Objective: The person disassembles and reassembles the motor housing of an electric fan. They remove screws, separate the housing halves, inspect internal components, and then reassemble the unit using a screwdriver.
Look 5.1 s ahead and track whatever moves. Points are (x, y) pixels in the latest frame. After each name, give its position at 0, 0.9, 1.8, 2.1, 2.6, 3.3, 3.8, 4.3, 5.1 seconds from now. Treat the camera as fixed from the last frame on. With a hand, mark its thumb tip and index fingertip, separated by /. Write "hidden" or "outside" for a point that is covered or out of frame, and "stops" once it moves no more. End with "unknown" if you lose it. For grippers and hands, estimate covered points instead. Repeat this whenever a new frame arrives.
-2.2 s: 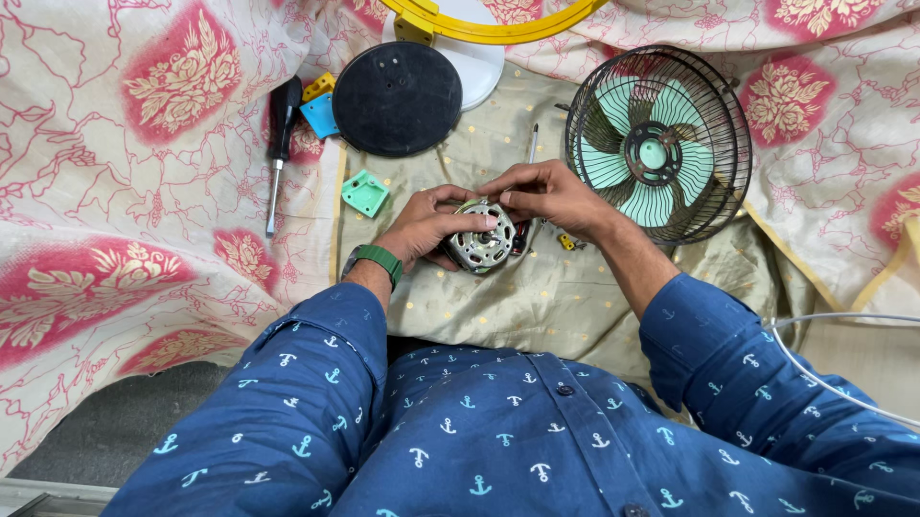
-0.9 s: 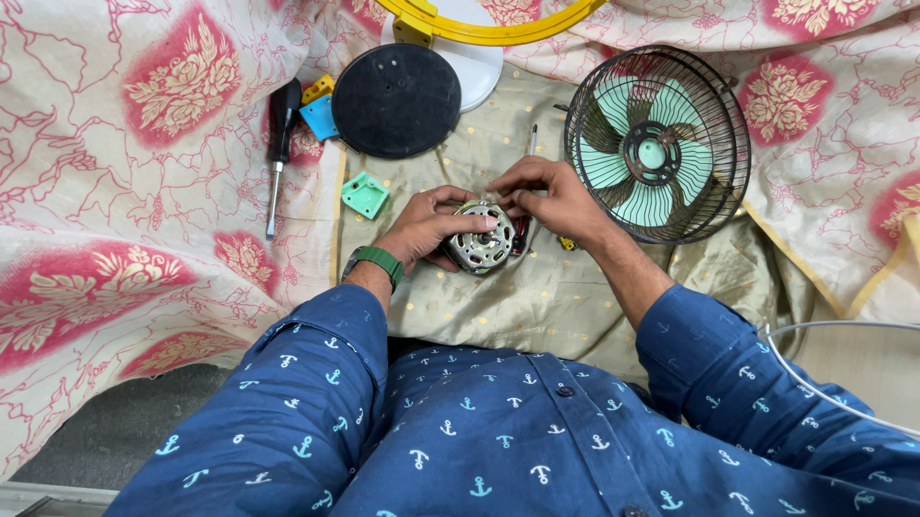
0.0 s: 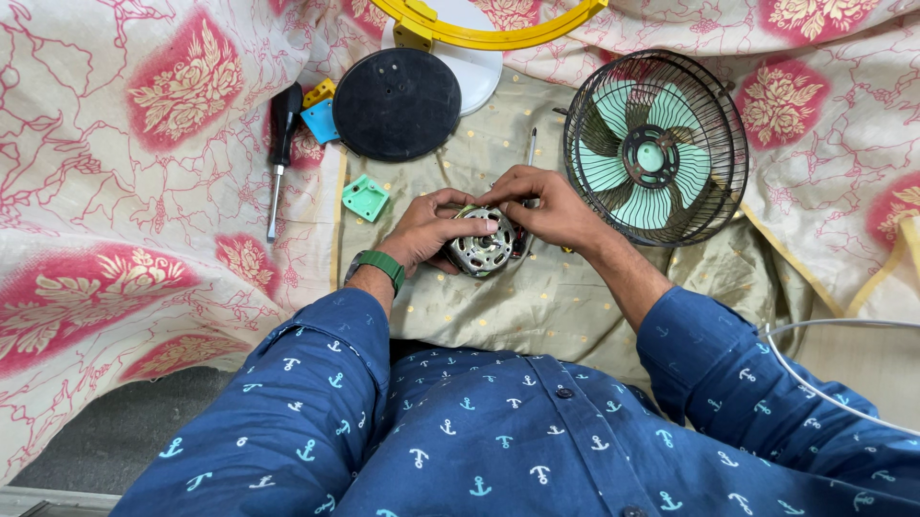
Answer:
round metal fan motor: (482, 240) (476, 195) (480, 201) (475, 201) (483, 211) (478, 205) (475, 198) (480, 210) (464, 193)
thin silver screw: hidden hidden hidden hidden hidden hidden (500, 136) (474, 137) (474, 137)
left hand: (490, 228)/(478, 206) (504, 210)/(469, 174) (500, 210)/(466, 176) (500, 217)/(464, 172) (476, 180)/(474, 175) (469, 163)/(463, 159) (495, 124)/(484, 132) (473, 156)/(461, 141) (478, 222)/(465, 166)
right hand: (508, 211)/(482, 203) (521, 208)/(494, 198) (498, 203)/(501, 196) (497, 204)/(493, 194) (466, 233)/(498, 199) (471, 232)/(499, 181) (464, 228)/(495, 175) (461, 236)/(490, 182) (548, 235)/(550, 214)

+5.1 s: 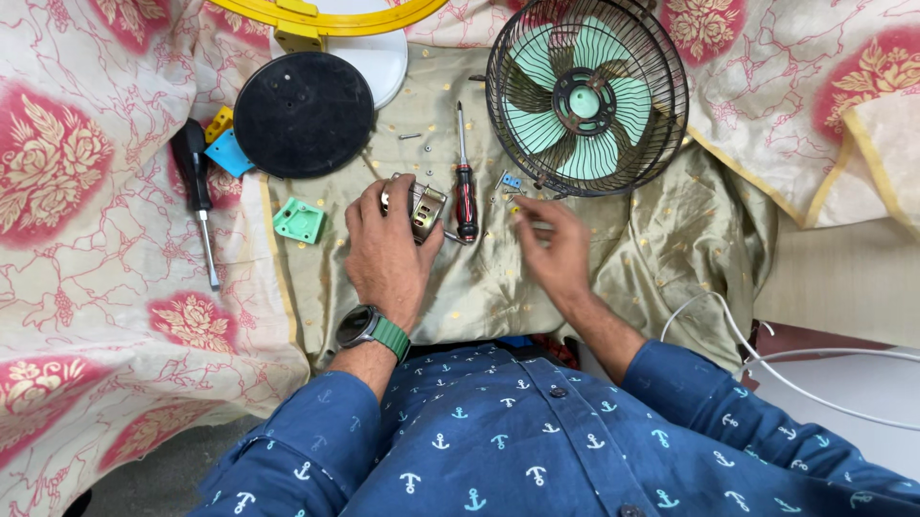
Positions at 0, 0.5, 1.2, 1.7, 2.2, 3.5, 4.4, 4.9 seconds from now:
round metal fan motor: (417, 207) (418, 209) (420, 206) (418, 204) (451, 230) (426, 212) (417, 230) (423, 238)
silver bolt: hidden (544, 207) (561, 196) (535, 176) (471, 168) (457, 191) (467, 171) hidden
left hand: (440, 232)/(409, 180) (437, 229)/(408, 180) (443, 227)/(393, 176) (414, 196)/(389, 186) (479, 248)/(439, 183) (453, 246)/(412, 161) (418, 212)/(401, 199) (422, 221)/(410, 206)
right hand: (518, 219)/(514, 196) (546, 211)/(550, 202) (565, 199)/(573, 195) (551, 177)/(557, 167) (487, 153)/(481, 141) (467, 205)/(434, 189) (465, 176)/(458, 167) (519, 130)/(513, 117)

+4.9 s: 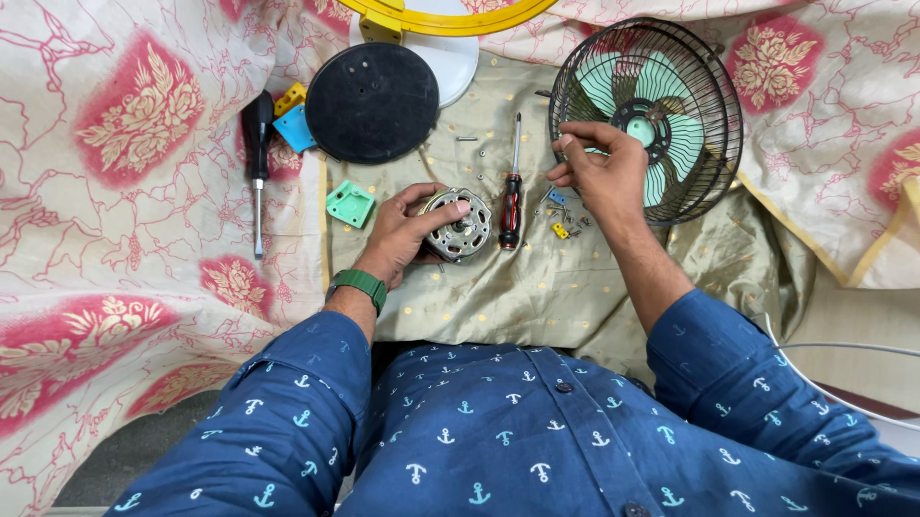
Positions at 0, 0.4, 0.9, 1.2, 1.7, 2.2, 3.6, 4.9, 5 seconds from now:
silver bolt: hidden hidden hidden hidden hidden (474, 182) (457, 187) stops
right hand: (567, 140)/(563, 127) (600, 137)/(598, 124) (537, 214)/(534, 207) (535, 218)/(533, 209) (521, 189)/(520, 187) (480, 176)/(476, 170) (462, 180)/(459, 183) stops

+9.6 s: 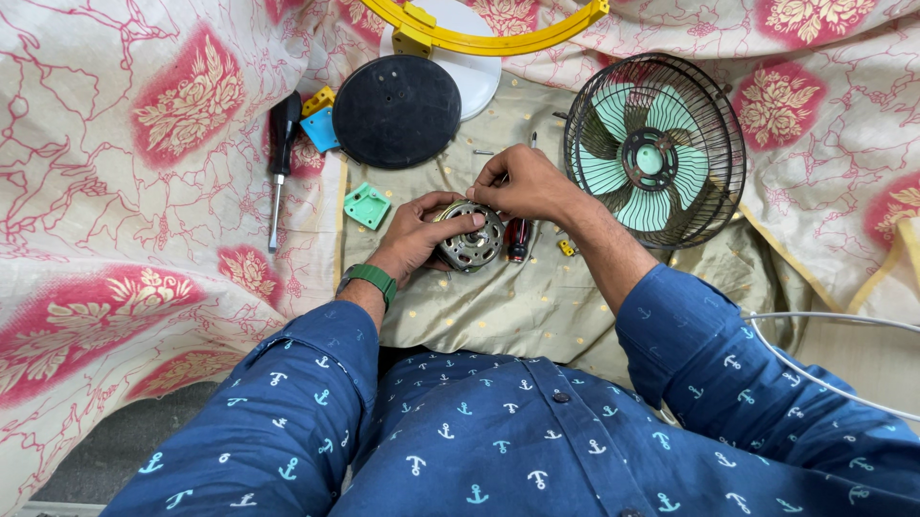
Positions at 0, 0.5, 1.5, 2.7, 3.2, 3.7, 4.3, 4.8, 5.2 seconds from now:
right hand: (475, 196)/(483, 196) (474, 198)/(484, 195) (481, 196)/(472, 198) (490, 202)/(481, 199) (490, 202)/(475, 194) (492, 205)/(474, 199) (484, 206)/(464, 196) (490, 200)/(475, 190) (487, 200)/(480, 198)

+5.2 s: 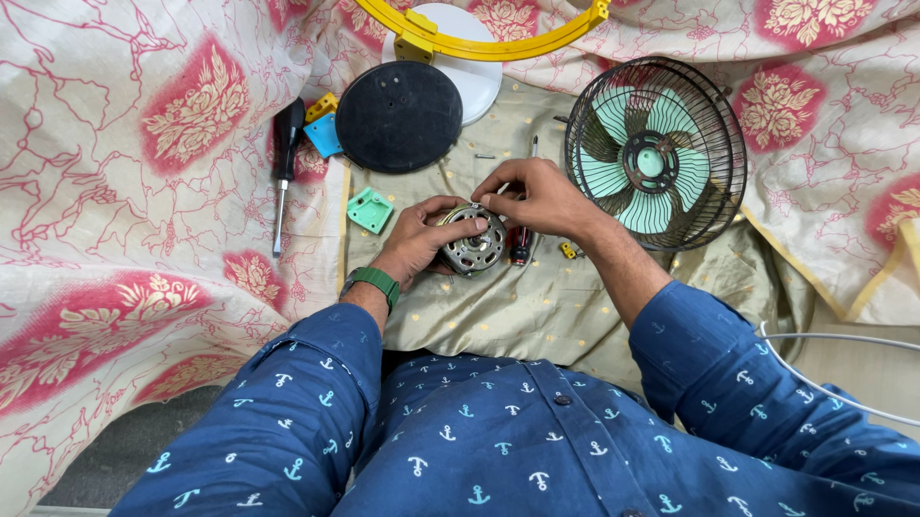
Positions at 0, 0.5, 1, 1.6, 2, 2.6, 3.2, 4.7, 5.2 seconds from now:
round metal fan motor: (473, 238) (471, 240) (468, 242) (467, 238) (463, 236) (467, 226) (465, 221) (452, 202) (454, 205)
left hand: (480, 225)/(466, 206) (480, 227)/(469, 207) (476, 227)/(462, 208) (476, 222)/(466, 206) (472, 219)/(464, 207) (479, 211)/(463, 193) (475, 213)/(454, 189) (469, 215)/(447, 172) (471, 218)/(450, 174)
right hand: (489, 203)/(482, 201) (473, 199)/(476, 194) (477, 198)/(471, 188) (477, 190)/(481, 190) (482, 188)/(486, 186) (482, 186)/(495, 182) (483, 188)/(488, 176) (484, 184)/(488, 176) (478, 201)/(479, 195)

